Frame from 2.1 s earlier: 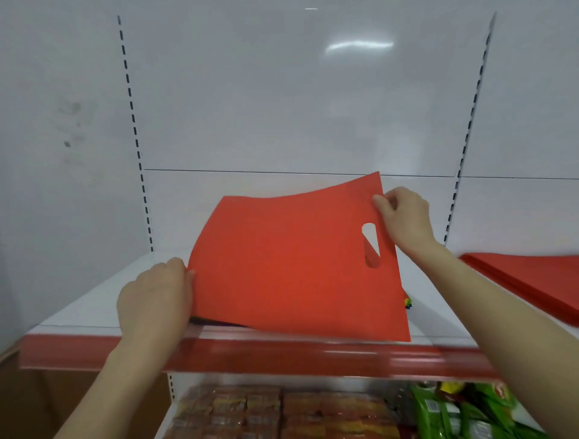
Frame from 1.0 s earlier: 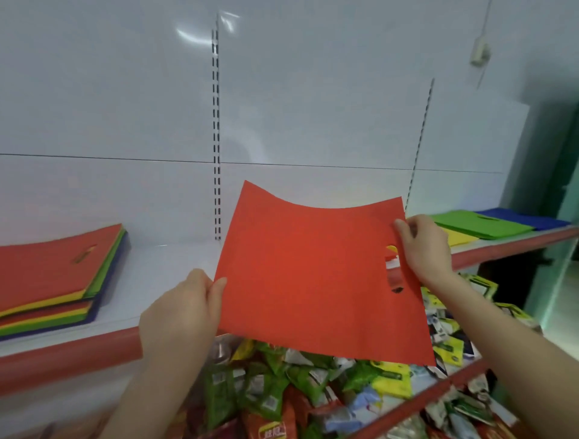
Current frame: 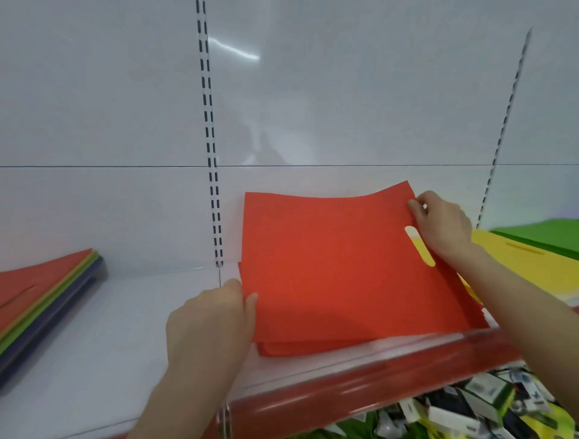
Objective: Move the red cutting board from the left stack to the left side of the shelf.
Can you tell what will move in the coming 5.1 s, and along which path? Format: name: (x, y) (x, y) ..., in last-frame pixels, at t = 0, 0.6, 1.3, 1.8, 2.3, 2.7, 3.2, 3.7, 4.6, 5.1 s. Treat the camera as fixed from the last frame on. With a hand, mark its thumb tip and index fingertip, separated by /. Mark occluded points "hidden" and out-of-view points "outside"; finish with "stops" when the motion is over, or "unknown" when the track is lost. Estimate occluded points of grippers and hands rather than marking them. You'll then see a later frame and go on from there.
red flat bag with cut-out handle: (342, 267) (330, 295) (309, 271) (309, 271) (309, 271) (309, 271) (309, 271) (309, 271) hidden hidden
red flat bag with cut-out handle: (29, 285) (29, 285) (29, 285) (29, 285) (29, 285) (92, 302) (95, 305) (162, 286) (348, 305) (363, 264)
left hand: (256, 322)/(236, 324) (276, 306)/(256, 316) (224, 326)/(209, 356) outside outside outside outside outside (189, 312)/(172, 334) (260, 281)/(245, 297)
right hand: (413, 199)/(419, 203) (379, 239)/(388, 240) (315, 224)/(326, 239) (55, 279)/(81, 300) (56, 247)/(66, 266) (57, 263)/(79, 263) (11, 225)/(45, 236) (100, 217)/(98, 258) (468, 240)/(470, 257) (471, 206)/(474, 217)

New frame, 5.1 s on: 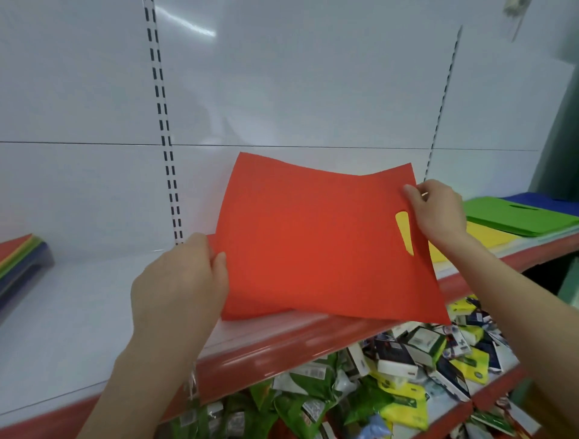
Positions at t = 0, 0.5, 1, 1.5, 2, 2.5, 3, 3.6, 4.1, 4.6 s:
red flat bag with cut-out handle: (321, 242) (287, 257) (277, 269) (285, 245) (285, 245) (285, 245) (285, 245) (285, 245) (285, 245) hidden
red flat bag with cut-out handle: (11, 248) (11, 248) (11, 248) (11, 248) (11, 248) (11, 248) outside outside (203, 281) (313, 286)
left hand: (220, 252)/(206, 268) (224, 269)/(206, 279) (231, 278)/(210, 293) (144, 308)/(127, 323) unknown
right hand: (407, 181)/(411, 192) (341, 189)/(352, 193) (339, 217)/(345, 219) (222, 223)/(235, 242) outside outside outside/(15, 232) outside (227, 201)/(255, 209) (419, 208)/(428, 215)

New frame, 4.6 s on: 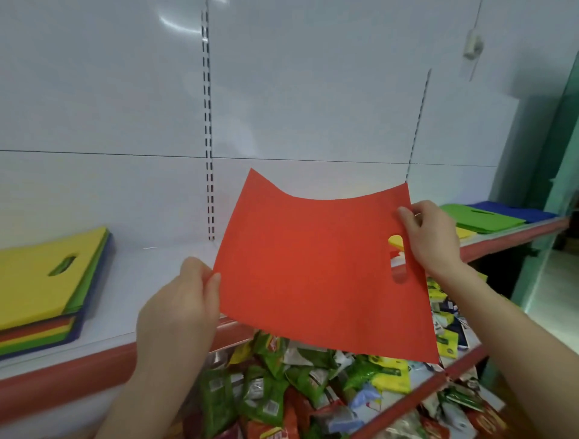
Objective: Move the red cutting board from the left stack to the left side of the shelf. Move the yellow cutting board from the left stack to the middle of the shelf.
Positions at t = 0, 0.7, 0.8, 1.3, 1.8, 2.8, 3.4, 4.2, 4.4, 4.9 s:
red flat bag with cut-out handle: (318, 272) (330, 229) (326, 228) (317, 252) (312, 252) (295, 253) stops
yellow flat bag with cut-out handle: (38, 276) (38, 276) (38, 276) (38, 276) (38, 276) (38, 276) (16, 293) (22, 298) (2, 287) (148, 258)
left hand: (215, 286)/(206, 294) (263, 264)/(256, 260) (263, 273)/(256, 266) (276, 257)/(260, 263) (275, 259)/(265, 271) outside outside outside outside outside
right hand: (401, 204)/(407, 210) (388, 175)/(393, 178) (377, 174)/(381, 176) (338, 199)/(342, 207) (333, 218)/(341, 217) (82, 248)/(99, 267) (82, 227)/(104, 239) (60, 208)/(80, 213) (53, 199)/(73, 206) (228, 205)/(235, 213)

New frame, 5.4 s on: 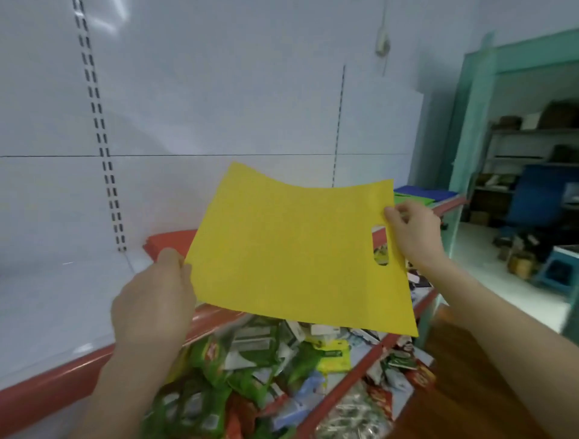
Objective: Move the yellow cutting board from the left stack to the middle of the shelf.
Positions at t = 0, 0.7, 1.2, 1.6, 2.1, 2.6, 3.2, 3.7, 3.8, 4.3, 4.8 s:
yellow flat bag with cut-out handle: (299, 252) (350, 211) (340, 204) (338, 217) (346, 214) stops
left hand: (182, 256)/(176, 267) (303, 210)/(295, 215) (317, 206)/(308, 212) (322, 221)/(313, 225) (318, 229)/(320, 227) (316, 231)/(311, 242) outside unknown
right hand: (388, 204)/(389, 209) (399, 186)/(400, 190) (352, 177)/(352, 180) (337, 195)/(339, 199) (341, 191)/(342, 193) (302, 188)/(304, 196) (14, 269)/(44, 283) outside outside outside outside

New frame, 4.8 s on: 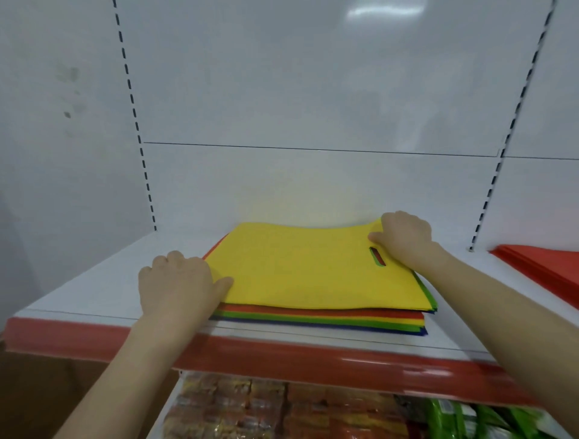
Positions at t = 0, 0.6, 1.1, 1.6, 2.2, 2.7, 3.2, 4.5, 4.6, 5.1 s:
yellow flat bag with cut-out handle: (308, 267) (303, 262) (335, 240) outside outside outside outside outside outside outside
left hand: (229, 268)/(191, 273) (201, 317)/(190, 297) (223, 247)/(211, 264) (477, 257)/(456, 268) outside unknown
right hand: (375, 229)/(390, 234) (365, 203)/(377, 209) (438, 181)/(447, 190) outside outside outside outside outside outside outside

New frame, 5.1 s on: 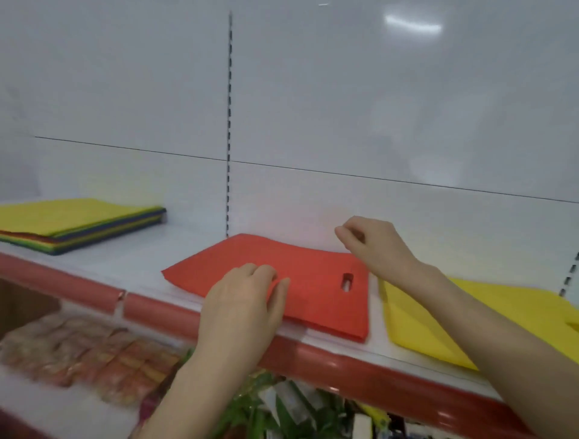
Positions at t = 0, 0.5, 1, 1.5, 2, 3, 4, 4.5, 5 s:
yellow flat bag with cut-out handle: (63, 215) (63, 215) (63, 215) (63, 215) (58, 216) (15, 198) (120, 272) (291, 368) (437, 332)
left hand: (285, 279)/(272, 294) (11, 242)/(10, 251) outside (23, 197)/(25, 194) (20, 206)/(20, 202) outside (87, 233)/(83, 241) (220, 275)/(212, 278) (342, 267)/(325, 271)
right hand: (337, 228)/(344, 244) (98, 210)/(117, 223) (98, 193)/(98, 200) (130, 188)/(140, 196) (143, 206)/(143, 210) (109, 170)/(121, 174) (248, 229)/(273, 241) outside outside

